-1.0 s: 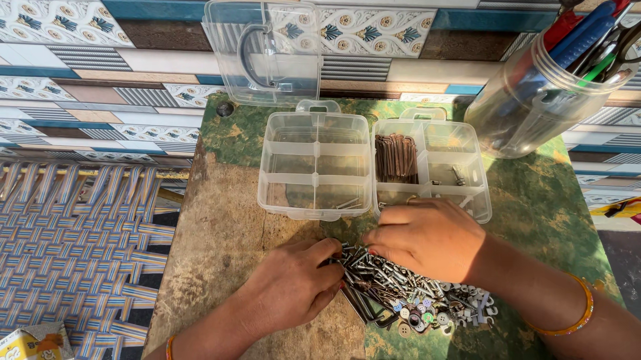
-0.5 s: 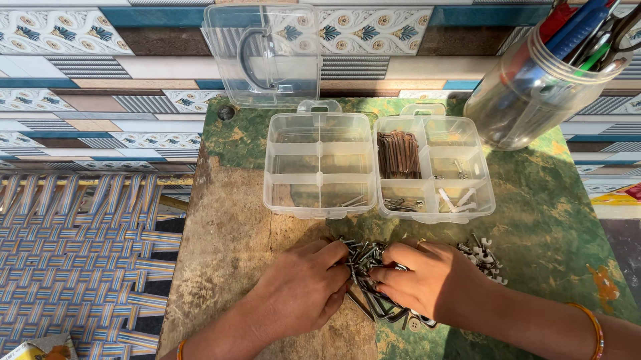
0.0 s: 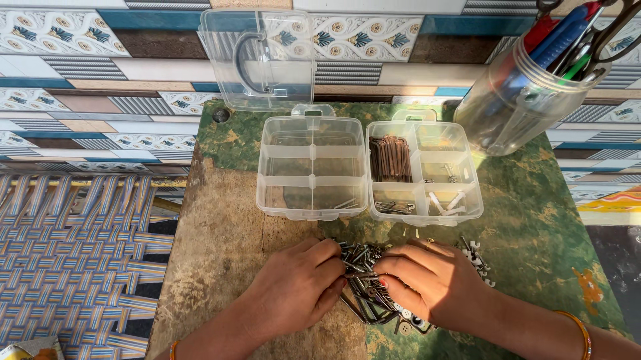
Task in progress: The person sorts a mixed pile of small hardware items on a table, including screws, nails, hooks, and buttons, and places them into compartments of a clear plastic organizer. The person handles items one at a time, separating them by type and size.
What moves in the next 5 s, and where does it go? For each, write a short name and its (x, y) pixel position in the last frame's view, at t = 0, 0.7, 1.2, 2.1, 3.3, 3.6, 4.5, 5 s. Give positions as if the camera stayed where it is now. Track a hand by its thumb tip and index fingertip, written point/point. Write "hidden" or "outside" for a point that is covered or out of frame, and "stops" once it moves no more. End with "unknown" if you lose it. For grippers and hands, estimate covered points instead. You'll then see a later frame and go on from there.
small bunch of hex keys: hidden (345, 222) (407, 150) (403, 151) hidden hidden hidden hidden
left hand: (341, 288)/(334, 279) (341, 235)/(329, 231) (404, 166)/(387, 156) (402, 166)/(389, 166) (397, 152)/(392, 148) (398, 162)/(397, 153) (346, 315)/(358, 300) (338, 311)/(333, 312)
right hand: (385, 283)/(382, 271) (454, 177)/(456, 165) (462, 167)/(463, 160) (459, 167)/(460, 161) (460, 169)/(458, 163) (460, 168)/(462, 151) (459, 171)/(457, 155) (454, 168)/(451, 153)

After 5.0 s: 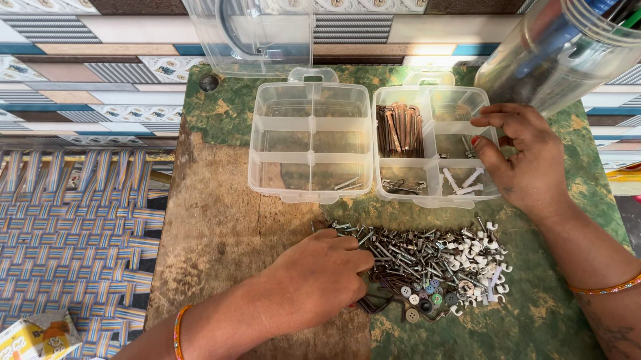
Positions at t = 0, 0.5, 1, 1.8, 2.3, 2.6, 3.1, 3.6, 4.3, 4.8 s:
silver hex key: hidden hidden hidden (467, 195) (409, 106) (395, 125) hidden hidden hidden hidden
long dark hex key: hidden hidden (367, 249) (385, 226) (384, 223) (380, 223) (363, 219) (385, 180) (405, 125) (389, 133)
left hand: (344, 302)/(339, 302) (355, 293)/(358, 283) (371, 265)/(374, 251) (374, 238)/(382, 229) (372, 233)/(382, 223) (370, 231)/(379, 220) (365, 228)/(374, 216) (353, 220)/(360, 194) (355, 218)/(364, 198) (357, 217)/(366, 198)
right hand: (480, 140)/(478, 122) (484, 139)/(486, 118) (480, 150)/(492, 127) (477, 182)/(480, 165) (407, 113)/(410, 103) (399, 110)/(398, 96) (407, 208)/(387, 188) (421, 163)/(424, 151) (418, 101)/(426, 85) (404, 127)/(385, 122)

